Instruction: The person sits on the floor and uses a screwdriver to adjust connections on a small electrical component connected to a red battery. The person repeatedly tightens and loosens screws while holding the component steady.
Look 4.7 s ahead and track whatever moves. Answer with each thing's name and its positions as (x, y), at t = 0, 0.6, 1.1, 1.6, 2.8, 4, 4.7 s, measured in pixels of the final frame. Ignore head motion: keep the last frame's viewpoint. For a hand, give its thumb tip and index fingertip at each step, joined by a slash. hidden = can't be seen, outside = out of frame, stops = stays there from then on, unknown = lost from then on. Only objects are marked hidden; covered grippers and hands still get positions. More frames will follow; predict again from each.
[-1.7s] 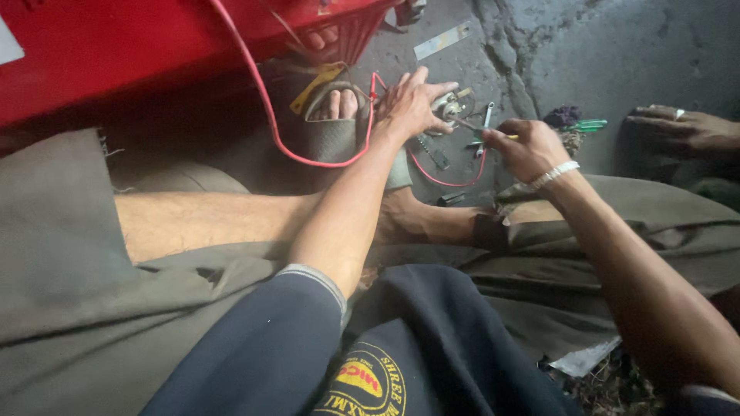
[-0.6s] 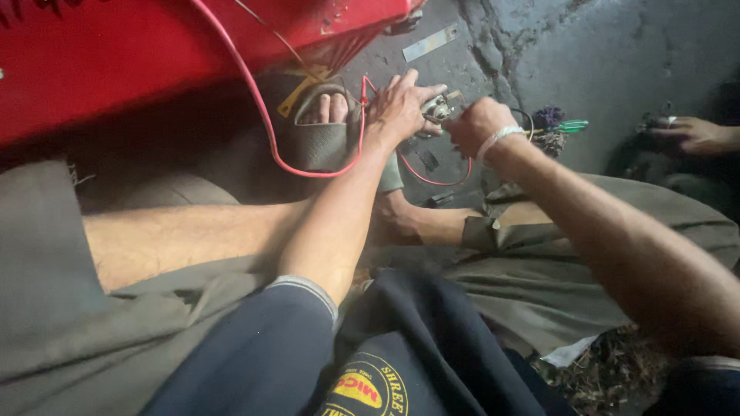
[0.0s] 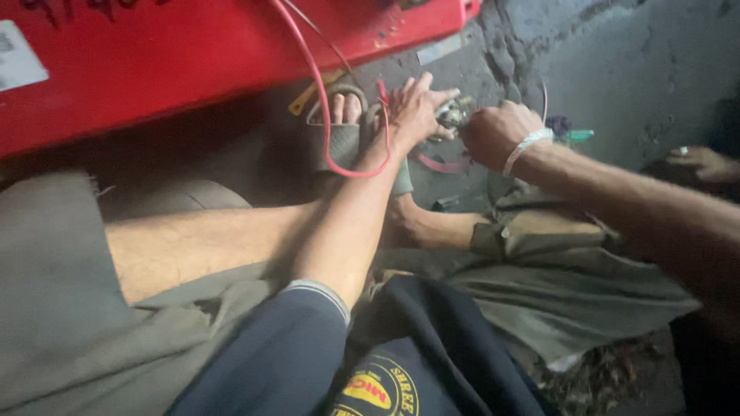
tester with red and black wires: (466, 162) (478, 170) (477, 168) (486, 157) (469, 164) (485, 145) (501, 99)
right hand: (470, 141)/(485, 142) (467, 140)/(472, 154) (471, 142)/(469, 155) (474, 138)/(474, 136) (454, 135)/(480, 132) (470, 121)/(477, 124) (469, 146)/(482, 141)

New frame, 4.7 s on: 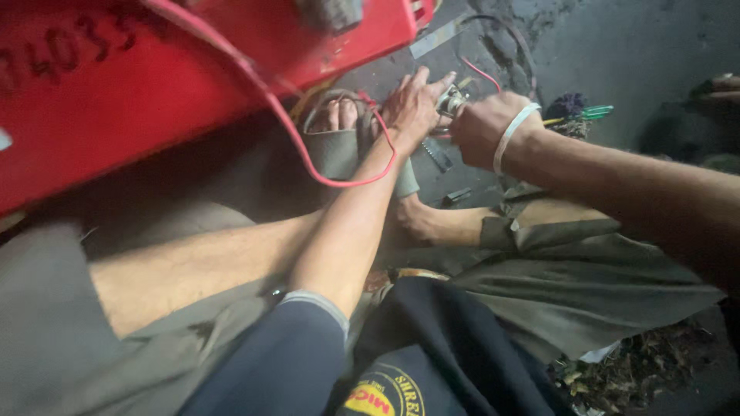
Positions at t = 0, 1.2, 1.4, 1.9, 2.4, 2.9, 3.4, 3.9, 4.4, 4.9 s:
green-handled screwdriver: hidden (463, 113) (464, 117) (466, 127) (465, 112) (478, 125) (593, 155) stops
tester with red and black wires: (499, 89) (492, 153) (493, 86) (490, 158) (490, 149) (484, 101) (517, 92) (496, 109) (487, 103) (477, 100)
right hand: (470, 141)/(483, 135) (473, 117)/(483, 117) (480, 131)/(488, 132) (481, 139)/(470, 135) (469, 115)/(480, 122) (481, 132)/(488, 121) (608, 104)/(587, 91) (501, 100)/(501, 107) (487, 92)/(488, 99) (471, 95)/(474, 100)

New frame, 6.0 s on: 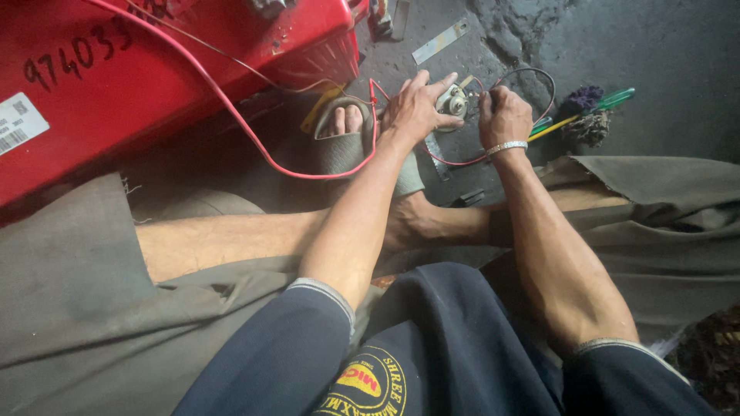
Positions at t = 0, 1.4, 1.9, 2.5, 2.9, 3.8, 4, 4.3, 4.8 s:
green-handled screwdriver: (536, 127) (536, 127) (536, 127) (536, 127) (509, 122) (476, 107) (469, 121) (468, 120) (474, 115)
tester with red and black wires: (493, 99) (494, 97) (495, 99) (486, 108) (486, 108) (486, 108) (486, 131) stops
right hand: (483, 94)/(490, 98) (488, 90)/(493, 96) (498, 83)/(503, 88) (518, 103)/(522, 94) (538, 134)/(521, 120) (505, 116)/(506, 119) (493, 124)/(497, 134) (486, 126)/(492, 133) (486, 114)/(492, 123)

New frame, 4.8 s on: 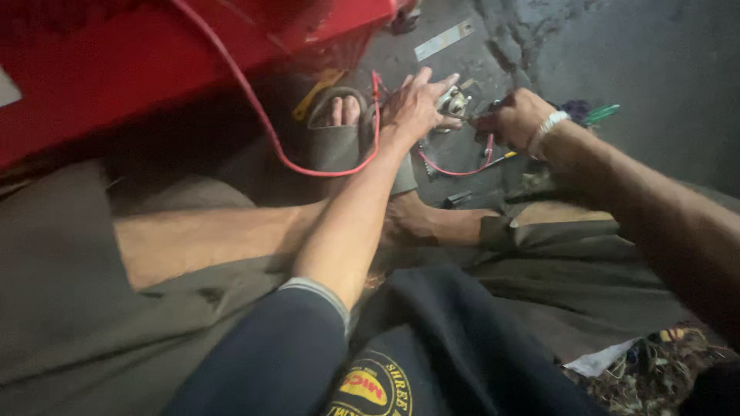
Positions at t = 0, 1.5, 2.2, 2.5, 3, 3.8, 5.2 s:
green-handled screwdriver: (476, 120) (476, 109) (517, 103) (532, 50) stops
tester with red and black wires: (490, 141) (488, 140) (503, 79) (569, 79) (514, 96) (505, 91) (495, 90)
right hand: (481, 119)/(484, 128) (482, 125)/(465, 119) (559, 69)/(549, 70) (664, 72)/(674, 29) (483, 99)/(496, 92) (493, 95)/(514, 82) (484, 92)/(504, 81)

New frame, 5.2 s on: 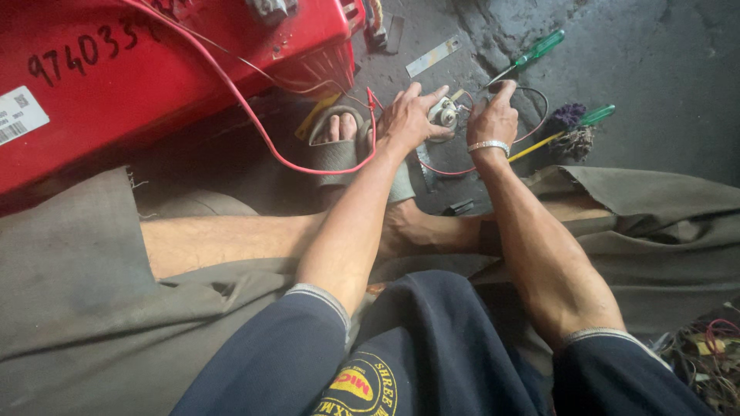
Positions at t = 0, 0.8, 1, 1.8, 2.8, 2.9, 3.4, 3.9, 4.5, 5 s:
green-handled screwdriver: (528, 57) (528, 57) (528, 57) (528, 57) (504, 110) (505, 111) (491, 100) (459, 161) (455, 157) (484, 126)
tester with red and black wires: (491, 96) (495, 97) (494, 93) (498, 93) (466, 174) (466, 174) (466, 174) (465, 190) (469, 190) (507, 156)
left hand: (448, 139)/(446, 87) (450, 138)/(446, 85) (449, 138)/(446, 86) (450, 137)/(446, 86) (428, 174)/(432, 128) (428, 176)/(432, 130) (429, 174)/(429, 129) (430, 174)/(427, 126) (434, 168)/(431, 124) (466, 134)/(459, 87)
right hand: (481, 99)/(498, 87) (490, 104)/(506, 90) (487, 101)/(500, 89) (494, 96)/(506, 83) (506, 111)/(504, 94) (505, 112)/(509, 96) (495, 107)/(496, 110) (459, 164)/(461, 159) (451, 161)/(455, 154) (483, 129)/(490, 125)

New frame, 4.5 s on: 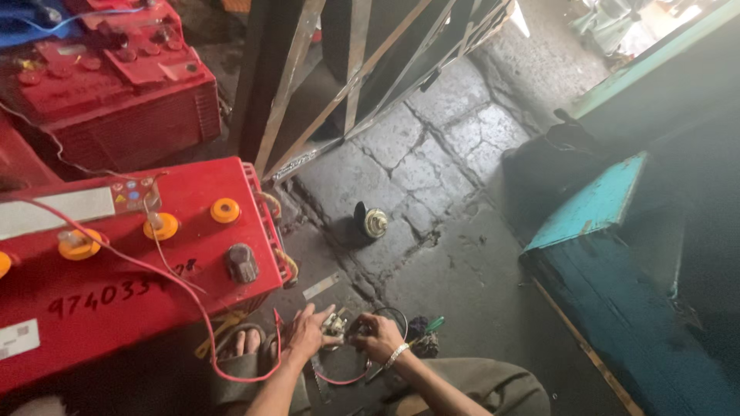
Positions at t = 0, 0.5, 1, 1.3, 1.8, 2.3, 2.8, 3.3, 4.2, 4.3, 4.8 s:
green-handled screwdriver: (355, 335) (372, 309) (375, 312) (374, 308) (377, 309) (370, 309) (365, 308) (372, 302) (368, 303) stops
tester with red and black wires: (368, 362) (394, 329) (395, 331) (395, 326) (401, 331) (400, 333) (386, 284) (403, 322) (393, 277) (392, 325) (389, 277)
left hand: (337, 344)/(333, 306) (361, 314)/(353, 278) stops
right hand: (353, 339)/(355, 332) (374, 311)/(378, 308) (373, 315)/(380, 307) (373, 312)/(379, 303) (376, 300)/(377, 313) (371, 310)/(384, 310) (380, 315)/(385, 312) (369, 297)/(376, 304) (383, 309)/(387, 303) (364, 309)/(380, 310) (374, 313)/(381, 307)

